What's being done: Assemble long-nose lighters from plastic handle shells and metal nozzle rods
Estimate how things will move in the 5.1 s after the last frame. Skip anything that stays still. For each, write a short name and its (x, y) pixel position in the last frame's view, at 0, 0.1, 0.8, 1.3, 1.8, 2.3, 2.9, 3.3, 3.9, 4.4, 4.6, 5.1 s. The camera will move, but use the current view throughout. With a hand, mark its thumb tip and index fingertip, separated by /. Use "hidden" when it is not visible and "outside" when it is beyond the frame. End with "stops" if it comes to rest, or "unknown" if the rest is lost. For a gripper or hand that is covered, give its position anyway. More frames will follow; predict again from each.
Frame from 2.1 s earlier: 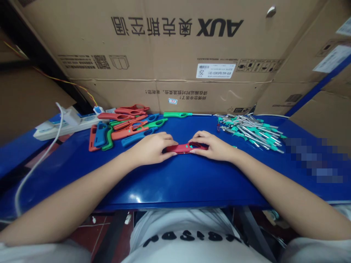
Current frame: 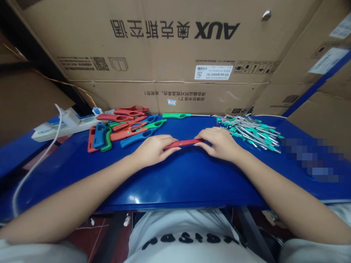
red lighter handle shell cover: (184, 142) (183, 142) (183, 140) (179, 146) (182, 141) (182, 145) (171, 137) (176, 145) (176, 148) (177, 148) (180, 145) (181, 146)
red shell half with lighter mechanism: (184, 145) (183, 144) (183, 143) (179, 149) (182, 143) (182, 146) (171, 138) (176, 146) (177, 149) (178, 149) hidden hidden
metal nozzle rod with green collar: hidden hidden hidden hidden hidden hidden (211, 131) (195, 143) (195, 147) (196, 147) (201, 144) (201, 144)
left hand: (179, 149)/(181, 143) (179, 148)/(180, 144) (179, 148)/(180, 140) (181, 139)/(176, 153) (178, 147)/(182, 140) (181, 150)/(182, 142) (172, 141)/(171, 139) (177, 147)/(178, 144) (181, 151)/(185, 146) (182, 153)/(187, 144) (181, 152)/(184, 139) (180, 151)/(179, 142)
right hand: (195, 144)/(196, 142) (195, 144)/(195, 141) (199, 140)/(201, 140) (196, 142)/(191, 139) (194, 142)/(193, 140) (193, 145)/(195, 145) (210, 131)/(209, 130) (194, 144)/(191, 142) (194, 148)/(192, 147) (193, 149)/(192, 148) (195, 146)/(194, 145) (197, 146)/(197, 147)

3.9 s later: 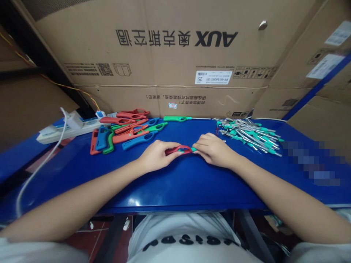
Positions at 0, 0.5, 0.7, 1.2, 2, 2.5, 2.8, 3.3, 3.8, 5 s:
metal nozzle rod with green collar: (195, 150) (196, 150) (201, 147) (201, 147) (226, 141) stops
small red-handled screwdriver: (217, 131) (217, 131) (217, 131) (217, 131) (217, 129) (217, 128) (211, 123) (157, 149) (159, 148) (194, 133)
left hand: (182, 153)/(185, 149) (182, 156)/(187, 146) (181, 154)/(185, 141) (181, 154)/(180, 145) (174, 153)/(181, 139) (171, 154)/(180, 145) (173, 153)/(177, 142) (168, 151)/(170, 146) (165, 149)/(172, 143) (181, 158)/(182, 147)
right hand: (194, 151)/(192, 150) (193, 152)/(192, 151) (195, 148)/(195, 147) (197, 149)/(197, 150) (212, 134)/(213, 130) (217, 129)/(214, 128) (216, 111)/(213, 120) (160, 142)/(163, 140) (161, 148)/(161, 146) (199, 122)/(198, 126)

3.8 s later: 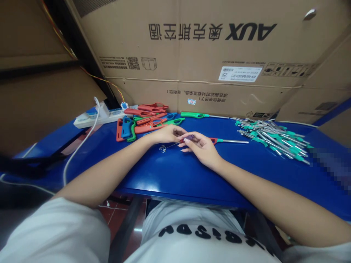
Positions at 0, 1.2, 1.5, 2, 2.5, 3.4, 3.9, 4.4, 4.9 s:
small red-handled screwdriver: (183, 140) (217, 129) (219, 129) (218, 131) (215, 132) (217, 132) stops
left hand: (183, 142)/(190, 138) (199, 153)/(201, 143) (198, 153)/(199, 140) (180, 153)/(180, 135) (175, 145)/(177, 136) (199, 147)/(197, 148) (197, 147)/(195, 148) stops
right hand: (184, 140)/(182, 139) (223, 119)/(221, 123) (227, 117)/(224, 122) (224, 119)/(222, 123) (220, 122)/(219, 126) (225, 119)/(223, 125) (225, 121)/(220, 127) (222, 125)/(218, 130) (221, 127)/(218, 130)

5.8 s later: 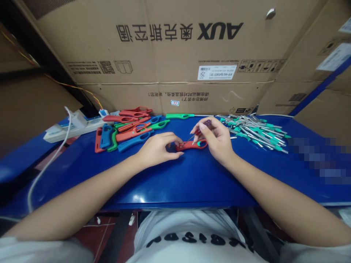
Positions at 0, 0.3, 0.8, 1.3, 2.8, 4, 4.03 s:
red lighter handle shell cover: (191, 145) (192, 145) (192, 145) (193, 145) (192, 153) (196, 156) (196, 156)
metal nozzle rod with green collar: (233, 137) (233, 137) hidden hidden (236, 143) (243, 146) (243, 146)
small red-handled screwdriver: (197, 134) (198, 133) (199, 132) (199, 132) (194, 135) (187, 138) (187, 138)
left hand: (182, 154)/(182, 147) (184, 151)/(184, 148) (184, 148)/(184, 148) (185, 149)/(184, 148) (186, 162)/(190, 149) (189, 165)/(186, 157) (189, 165)/(186, 157)
right hand: (199, 125)/(199, 129) (201, 122)/(201, 126) (203, 121)/(203, 126) (204, 120)/(203, 125) (192, 133)/(190, 119) (178, 137)/(177, 130) (179, 135)/(176, 127)

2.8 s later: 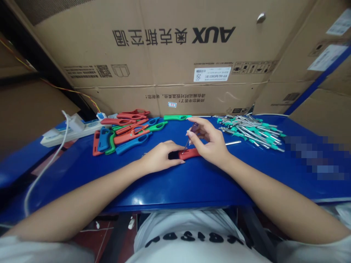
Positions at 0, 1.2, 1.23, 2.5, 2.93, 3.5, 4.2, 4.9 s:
metal nozzle rod with green collar: (231, 143) (238, 146) (238, 146) (230, 147) (234, 146) (245, 148) (242, 147) (238, 147)
small red-handled screwdriver: (191, 136) (184, 139) (184, 139) (184, 142) (185, 141) (188, 141) (186, 143) (187, 144)
left hand: (184, 163)/(187, 150) (187, 166)/(184, 158) stops
right hand: (189, 134)/(187, 121) (175, 138)/(174, 131) (176, 136)/(173, 129) (184, 136)/(172, 129) (185, 130)/(176, 124) (182, 136)/(181, 133) (185, 133)/(175, 129) (181, 143)/(178, 141)

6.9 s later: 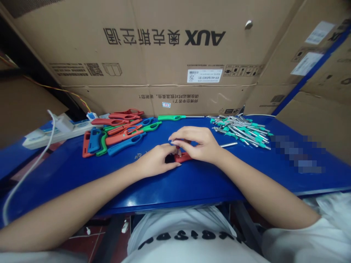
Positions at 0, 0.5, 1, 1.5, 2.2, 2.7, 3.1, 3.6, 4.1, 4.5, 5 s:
red lighter handle shell cover: (185, 157) (184, 157) (185, 156) (179, 158) (188, 157) (185, 155) (187, 154) (191, 161) stops
metal nozzle rod with green collar: (227, 145) (225, 145) (225, 142) (220, 140) (240, 151) (223, 137) (224, 137) (217, 161) (218, 167) (225, 168) (222, 168)
right hand: (177, 141)/(169, 142) (173, 140)/(172, 140) (174, 141)/(170, 141) (172, 139)/(169, 136) (178, 142)/(171, 144) (174, 140)/(170, 143) (180, 133)/(172, 134) (178, 142)/(170, 141) (177, 140)/(168, 139) (181, 137)/(170, 140) (183, 141)/(169, 144)

